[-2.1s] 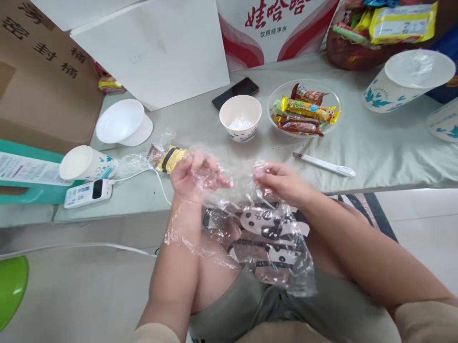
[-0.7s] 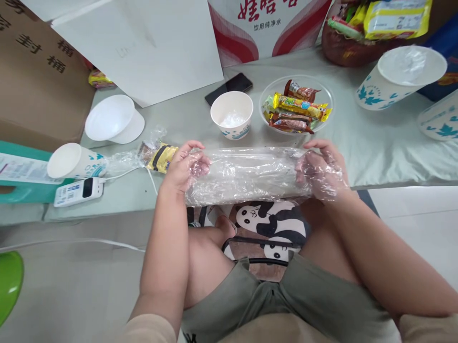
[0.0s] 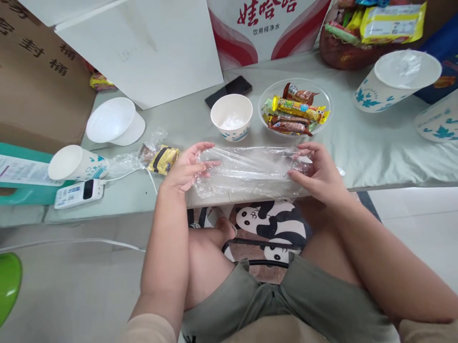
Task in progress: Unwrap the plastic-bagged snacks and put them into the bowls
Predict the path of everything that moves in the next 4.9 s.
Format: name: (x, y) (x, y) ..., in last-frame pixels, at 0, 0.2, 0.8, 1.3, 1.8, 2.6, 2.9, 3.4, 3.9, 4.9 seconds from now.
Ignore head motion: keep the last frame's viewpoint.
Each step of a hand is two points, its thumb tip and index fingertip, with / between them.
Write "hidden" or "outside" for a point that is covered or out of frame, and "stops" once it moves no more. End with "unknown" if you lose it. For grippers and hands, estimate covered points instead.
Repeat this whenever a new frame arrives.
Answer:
clear plastic wrap sheet: (250, 172) (248, 178) (259, 161) (260, 175) (254, 181) (253, 173) (251, 163) (252, 170) (254, 170) hidden
left hand: (213, 169)/(213, 147) (209, 170)/(214, 143) (229, 152)/(240, 143) (252, 167)/(248, 162) (245, 167)/(244, 169) (244, 172)/(235, 142) (241, 169)/(240, 158) (227, 152)/(229, 160) (245, 167)/(247, 156) unknown
right hand: (286, 175)/(293, 151) (302, 166)/(305, 153) (271, 170)/(274, 169) (280, 163)/(283, 153) (272, 169)/(267, 160) (264, 170)/(269, 149) (264, 170)/(268, 166) (278, 167)/(270, 176) (264, 175)/(263, 179) (247, 168)/(246, 173)

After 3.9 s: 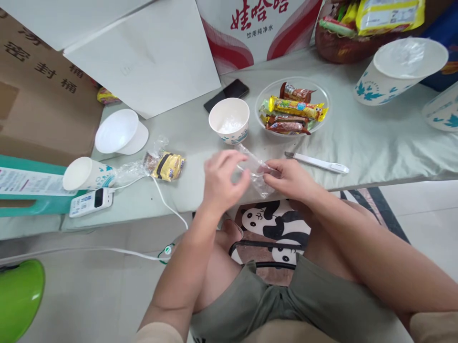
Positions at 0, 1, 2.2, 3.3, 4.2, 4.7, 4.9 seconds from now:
yellow snack packet: (167, 166) (167, 166) (220, 154) (243, 160) (231, 160) (227, 159) (237, 162)
clear plastic wrap sheet: hidden hidden (220, 154) (243, 160) (231, 160) (230, 162) (244, 166)
white utility knife: (318, 162) (318, 162) (318, 162) (260, 169) (280, 165) (313, 157) (313, 157)
right hand: (265, 176)/(264, 180) (247, 170)/(246, 175) (271, 165)/(268, 168) (257, 173)/(253, 172) (279, 167)/(276, 168) (263, 178)/(259, 161) (259, 182)/(252, 170)

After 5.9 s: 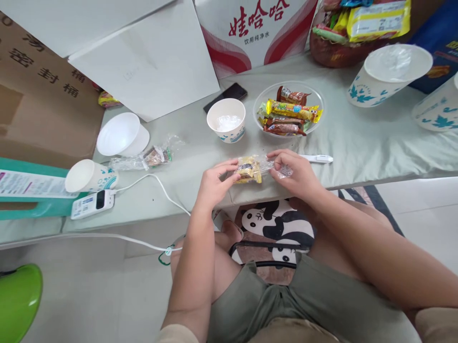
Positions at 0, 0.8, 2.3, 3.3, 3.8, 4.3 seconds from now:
yellow snack packet: (248, 171) (254, 174) (254, 174) (252, 173) (257, 168) (388, 85)
clear plastic wrap sheet: (258, 168) (259, 174) (241, 192) (252, 193) (248, 197) (261, 186)
left hand: (240, 176)/(241, 170) (217, 169)/(216, 163) (229, 177)/(224, 170) (231, 162)/(228, 163) (227, 165)/(221, 167) (217, 166)/(213, 167)
right hand: (272, 171)/(279, 173) (308, 162)/(303, 157) (261, 184)/(253, 185) (254, 182)/(250, 156) (255, 184)/(251, 162) (339, 108)/(356, 71)

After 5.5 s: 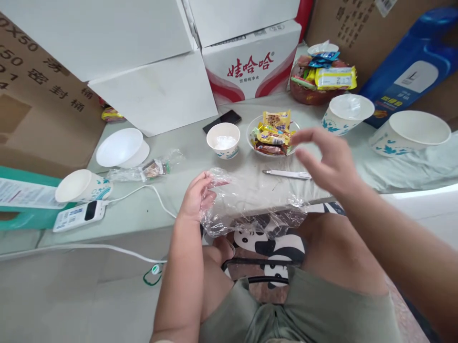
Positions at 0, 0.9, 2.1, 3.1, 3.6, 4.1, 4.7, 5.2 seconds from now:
clear plastic wrap sheet: (250, 202) (243, 199) (240, 184) (246, 194) (242, 189) (245, 196) (239, 204) (243, 196)
left hand: (213, 179)/(208, 182) (211, 176)/(205, 179) (196, 167)/(197, 170) (202, 192)/(199, 181) (196, 185)/(193, 186) (200, 172)/(197, 180) (218, 168)/(220, 164) (236, 183)/(236, 181)
right hand: (281, 151)/(276, 142) (278, 166)/(267, 169) (278, 160)/(273, 167) (297, 173)/(312, 152) (288, 176)/(286, 177) (288, 177)/(290, 168) (242, 200)/(244, 201) (256, 186)/(251, 183)

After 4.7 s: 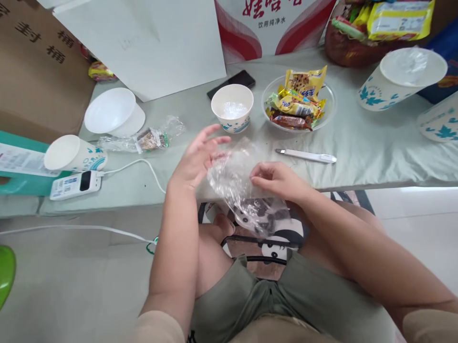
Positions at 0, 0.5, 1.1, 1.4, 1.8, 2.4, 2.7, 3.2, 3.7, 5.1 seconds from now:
clear plastic wrap sheet: (247, 186) (251, 177) (257, 179) (252, 164) (255, 163) (261, 166) (251, 176) (254, 164) (203, 124) hidden
left hand: (225, 141)/(227, 137) (245, 161)/(244, 159) (234, 156)/(236, 162) (240, 158)/(228, 140) (251, 160)/(244, 154) (243, 167)/(242, 165) (228, 154)/(232, 148) (256, 166)/(252, 156) (206, 125)/(196, 118) (185, 160)/(188, 165)
right hand: (250, 181)/(252, 183) (268, 166)/(262, 163) (283, 155)/(274, 156) (264, 162)/(270, 160) (264, 160)/(273, 162) (286, 153)/(279, 163) (262, 174)/(262, 178) (260, 168)/(262, 162) (267, 161)/(263, 161) (236, 178)/(245, 186)

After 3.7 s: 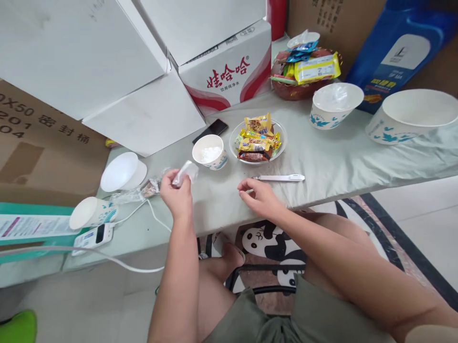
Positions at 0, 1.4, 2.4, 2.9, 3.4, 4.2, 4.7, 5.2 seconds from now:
white utility knife: (280, 177) (280, 177) (280, 177) (280, 177) (280, 177) (280, 177) (267, 179) (270, 185)
small brown snack in clear plastic: (146, 191) (146, 191) (203, 194) (216, 198) (230, 198) (225, 196) (211, 187) (224, 182)
left hand: (188, 174)/(179, 171) (177, 204)/(179, 208) (190, 195)/(172, 186) (209, 188)/(208, 185) (231, 210)/(233, 196) (225, 201)/(218, 187) (207, 184)/(206, 184) (223, 183)/(215, 177)
right hand: (240, 193)/(238, 193) (218, 212)/(229, 218) (211, 215)/(208, 194) (230, 213)/(217, 200) (227, 192)/(227, 192) (222, 196)/(224, 183) (261, 185)/(259, 183) (261, 189)/(263, 189)

